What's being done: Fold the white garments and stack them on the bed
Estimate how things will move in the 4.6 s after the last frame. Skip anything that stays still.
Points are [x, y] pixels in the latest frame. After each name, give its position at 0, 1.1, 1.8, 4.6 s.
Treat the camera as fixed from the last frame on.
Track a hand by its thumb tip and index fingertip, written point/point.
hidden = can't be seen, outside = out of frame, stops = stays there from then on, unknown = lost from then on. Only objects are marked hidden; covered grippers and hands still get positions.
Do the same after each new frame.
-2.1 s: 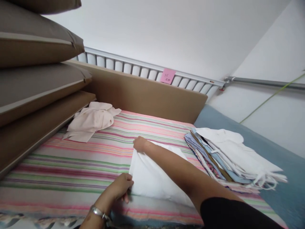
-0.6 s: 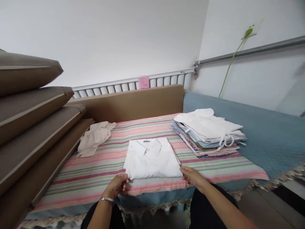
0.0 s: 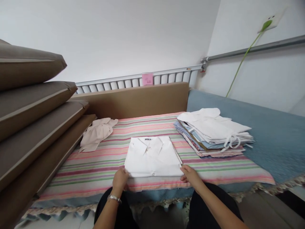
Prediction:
left hand: [127, 172]/[125, 175] [131, 169]/[126, 174] [134, 170]/[128, 174] [129, 175]/[128, 179]

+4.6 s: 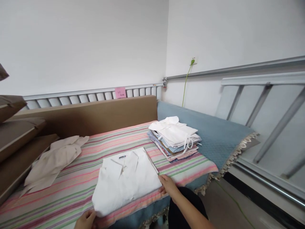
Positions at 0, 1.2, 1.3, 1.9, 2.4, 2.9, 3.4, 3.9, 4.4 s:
white collared shirt with black label: [127, 181] [130, 181] [129, 181] [131, 177] [130, 177] [131, 174] [128, 172] [126, 172] [123, 179]
left hand: [99, 208]/[99, 214] [102, 173]/[101, 179] [104, 171]/[103, 177] [108, 163]/[107, 168] [103, 175]/[101, 177] [98, 196]/[97, 198] [100, 194]/[97, 194] [101, 184]/[103, 197] [107, 193]/[107, 198]
right hand: [159, 176]/[158, 180] [147, 156]/[148, 157] [145, 155]/[147, 156] [146, 152]/[147, 155] [144, 161]/[143, 154] [115, 183]/[109, 183] [107, 180]/[105, 183] [105, 177]/[104, 179] [106, 166]/[105, 165]

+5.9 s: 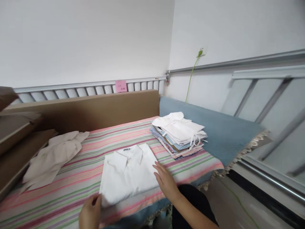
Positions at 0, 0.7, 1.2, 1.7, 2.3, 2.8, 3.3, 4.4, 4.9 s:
white collared shirt with black label: [130, 173] [132, 174] [131, 174] [132, 174] [129, 174] [128, 175] [129, 175] [133, 174] [135, 163]
left hand: [101, 195]/[101, 195] [108, 204]/[107, 204] [109, 204]/[109, 203] [109, 204]/[105, 199] [108, 197]/[104, 205] unknown
right hand: [156, 172]/[153, 165] [151, 178]/[150, 168] stops

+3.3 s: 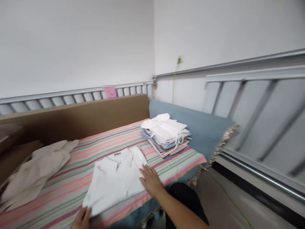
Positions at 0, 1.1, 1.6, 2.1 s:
white collared shirt with black label: [119, 179] [124, 178] [125, 167] [145, 140]
left hand: [91, 207]/[90, 210] [93, 190]/[88, 192] unknown

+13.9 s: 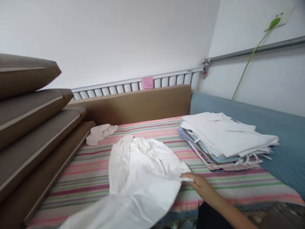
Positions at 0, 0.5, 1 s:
loose off-white garment: [143, 178] [154, 190] [156, 191]
right hand: [185, 177]/[179, 178] [212, 200]/[206, 198] [214, 201]/[206, 196]

